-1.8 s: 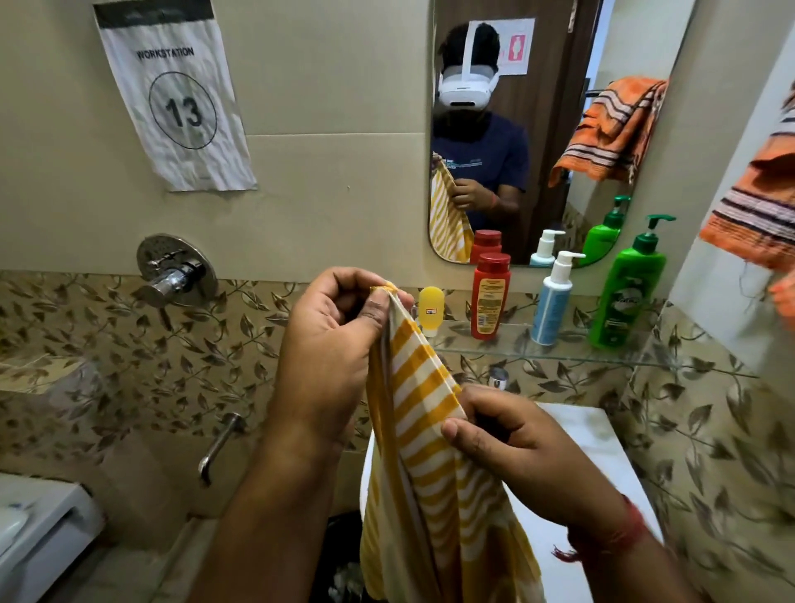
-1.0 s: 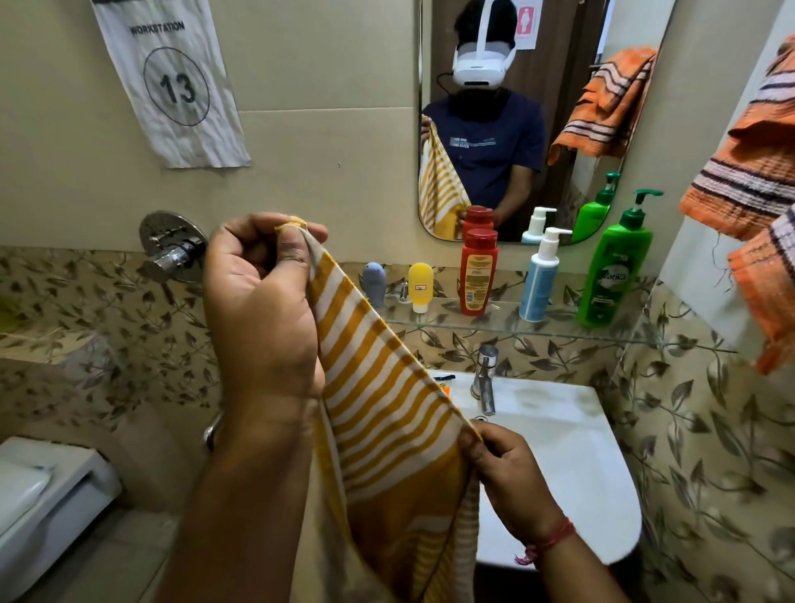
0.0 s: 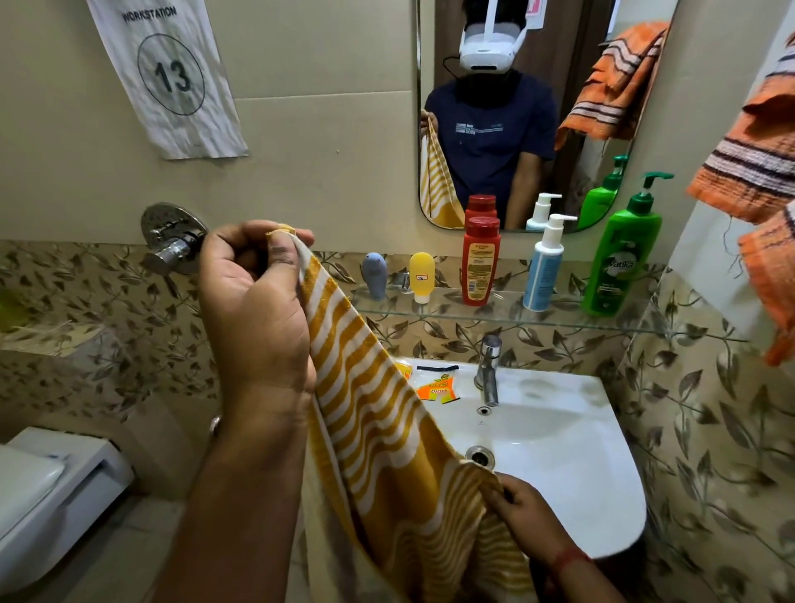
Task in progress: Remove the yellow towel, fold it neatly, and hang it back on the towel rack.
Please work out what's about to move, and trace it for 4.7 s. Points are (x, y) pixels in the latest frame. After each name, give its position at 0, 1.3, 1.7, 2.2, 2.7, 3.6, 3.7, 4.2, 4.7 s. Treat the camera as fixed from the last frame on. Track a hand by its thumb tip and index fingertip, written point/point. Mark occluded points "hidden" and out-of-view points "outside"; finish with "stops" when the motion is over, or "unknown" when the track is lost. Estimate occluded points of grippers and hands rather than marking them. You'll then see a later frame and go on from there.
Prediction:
yellow and white striped towel: (397, 479) (445, 482) (451, 468) (430, 435) (465, 437) (445, 438) (447, 438) (449, 439) (451, 451)
left hand: (277, 238)/(273, 227) (449, 387)/(447, 402) (442, 348)/(431, 374) (356, 288)/(374, 293) (412, 294)/(418, 320) (442, 270)/(453, 270) (441, 285)/(447, 272) (450, 312)/(449, 289) (442, 310)/(447, 289)
right hand: (480, 486)/(484, 505) (443, 373)/(450, 383) (454, 377)/(464, 385) (539, 383)/(536, 404) (566, 366)/(575, 397) (451, 324)/(433, 324) (463, 321)/(446, 319) (452, 319)/(452, 313) (448, 312)/(460, 303)

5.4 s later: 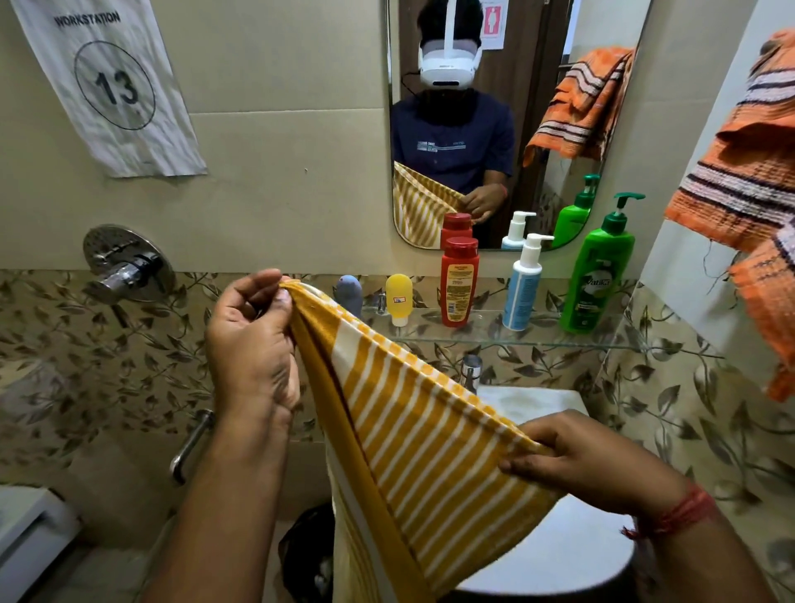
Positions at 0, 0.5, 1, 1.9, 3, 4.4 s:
yellow and white striped towel: (410, 460) (438, 454) (445, 453) (460, 464) (459, 463) (435, 482)
left hand: (287, 295)/(273, 274) (267, 308)/(260, 288) (260, 309)/(245, 287) (281, 304)/(283, 275) (282, 305)/(283, 285) (394, 309)/(390, 299)
right hand: (495, 459)/(501, 468) (562, 394)/(565, 400) (578, 397)/(588, 398) (665, 333)/(655, 312) (658, 385)/(639, 355) (494, 396)/(458, 364)

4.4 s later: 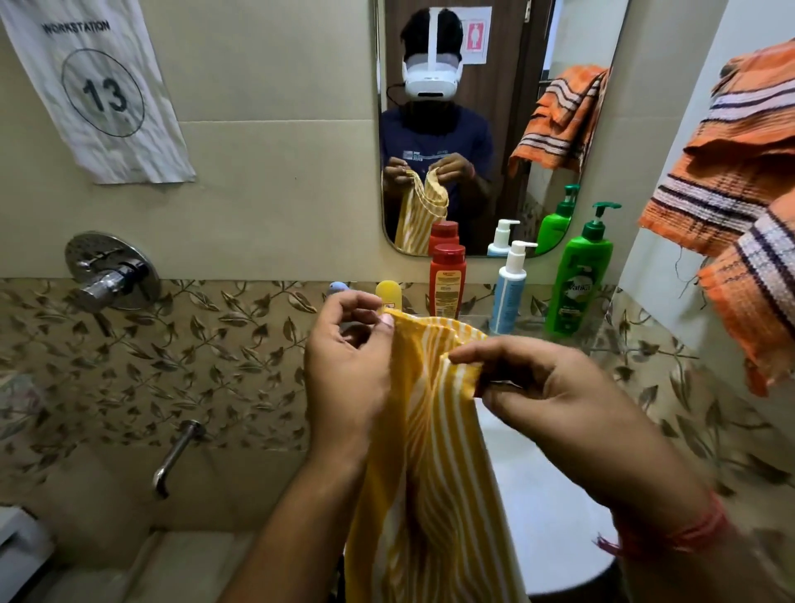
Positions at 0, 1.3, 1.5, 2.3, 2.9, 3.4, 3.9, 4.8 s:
yellow and white striped towel: (429, 479) (408, 464) (453, 444) (471, 433) (468, 421) (480, 416) (454, 386) (457, 452)
left hand: (386, 313)/(383, 302) (378, 332)/(366, 300) (372, 321)/(361, 289) (379, 294)/(376, 270) (379, 290)/(376, 265) (404, 298)/(405, 268) (409, 412)/(428, 383) (434, 362)/(422, 324)
right hand: (483, 395)/(449, 364) (506, 409)/(509, 415) (530, 364)/(544, 378) (547, 289)/(538, 270) (544, 292)/(539, 274) (579, 325)/(563, 318) (475, 405)/(460, 369) (519, 350)/(502, 328)

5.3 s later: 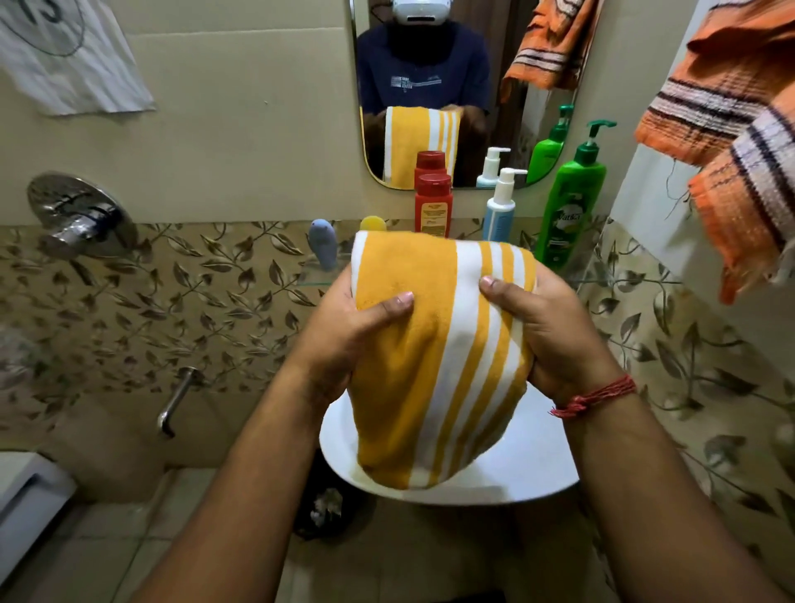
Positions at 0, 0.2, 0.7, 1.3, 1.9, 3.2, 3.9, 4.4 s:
yellow and white striped towel: (437, 354) (437, 380) (400, 354) (401, 319) (427, 342) (444, 318) (426, 333) (416, 315)
left hand: (414, 290)/(393, 259) (393, 284)/(382, 256) (374, 224)/(345, 207) (353, 182)/(323, 167) (385, 215)/(373, 191) (395, 202)/(392, 178) (376, 271)/(410, 281) (316, 228)/(376, 225)
right hand: (483, 279)/(485, 254) (488, 281)/(485, 255) (419, 453)/(415, 417) (413, 455)/(405, 461) (496, 281)/(494, 251) (559, 216)/(516, 208) (469, 273)/(475, 246) (468, 295)/(479, 270)

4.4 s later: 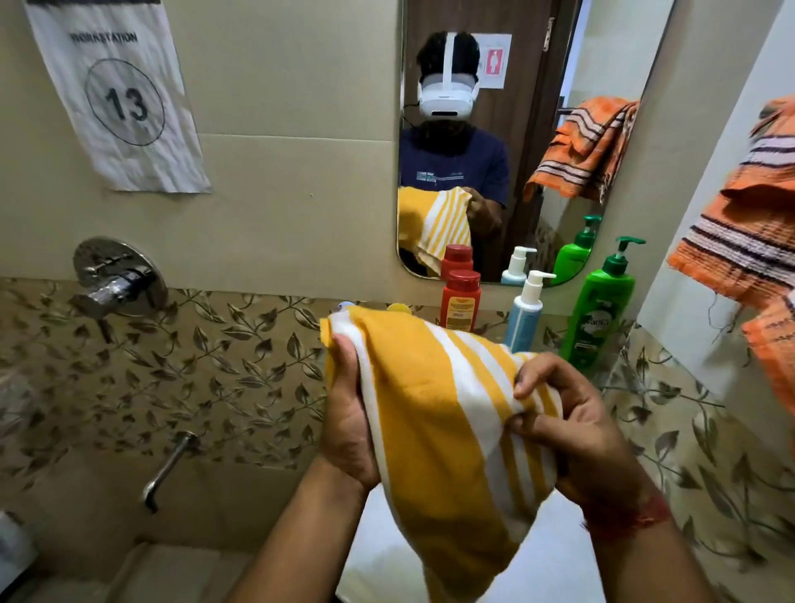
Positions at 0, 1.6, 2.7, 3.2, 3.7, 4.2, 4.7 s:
yellow and white striped towel: (450, 435) (468, 409) (437, 492) (475, 506) (547, 532) (517, 486) (527, 454)
left hand: (354, 334)/(411, 327) (447, 322)/(463, 291) unknown
right hand: (508, 421)/(522, 397) (528, 375)/(527, 304) (572, 387)/(557, 373) unknown

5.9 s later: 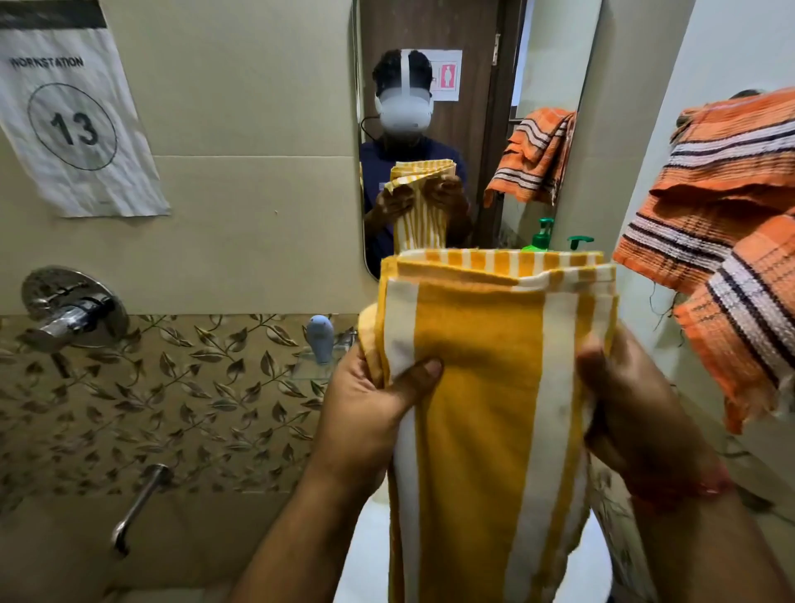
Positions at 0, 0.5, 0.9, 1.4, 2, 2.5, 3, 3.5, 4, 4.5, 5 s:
yellow and white striped towel: (491, 423) (489, 451) (470, 445) (475, 471) (468, 470) (461, 490) (451, 470) (464, 448) (554, 439) outside outside
left hand: (437, 366)/(414, 324) (454, 435)/(453, 386) (432, 347)/(420, 329) (440, 385)/(421, 362) (426, 371)/(420, 350) (429, 359)/(417, 342) (411, 378)/(385, 323) (419, 335)/(403, 310) (505, 305)/(498, 278) outside outside
right hand: (587, 353)/(540, 305) (530, 339)/(522, 329) (522, 451)/(502, 395) (529, 385)/(515, 349) (533, 363)/(512, 346) (502, 388)/(494, 364) (507, 398)/(505, 369) (512, 388)/(551, 318) (656, 388)/(659, 350) unknown

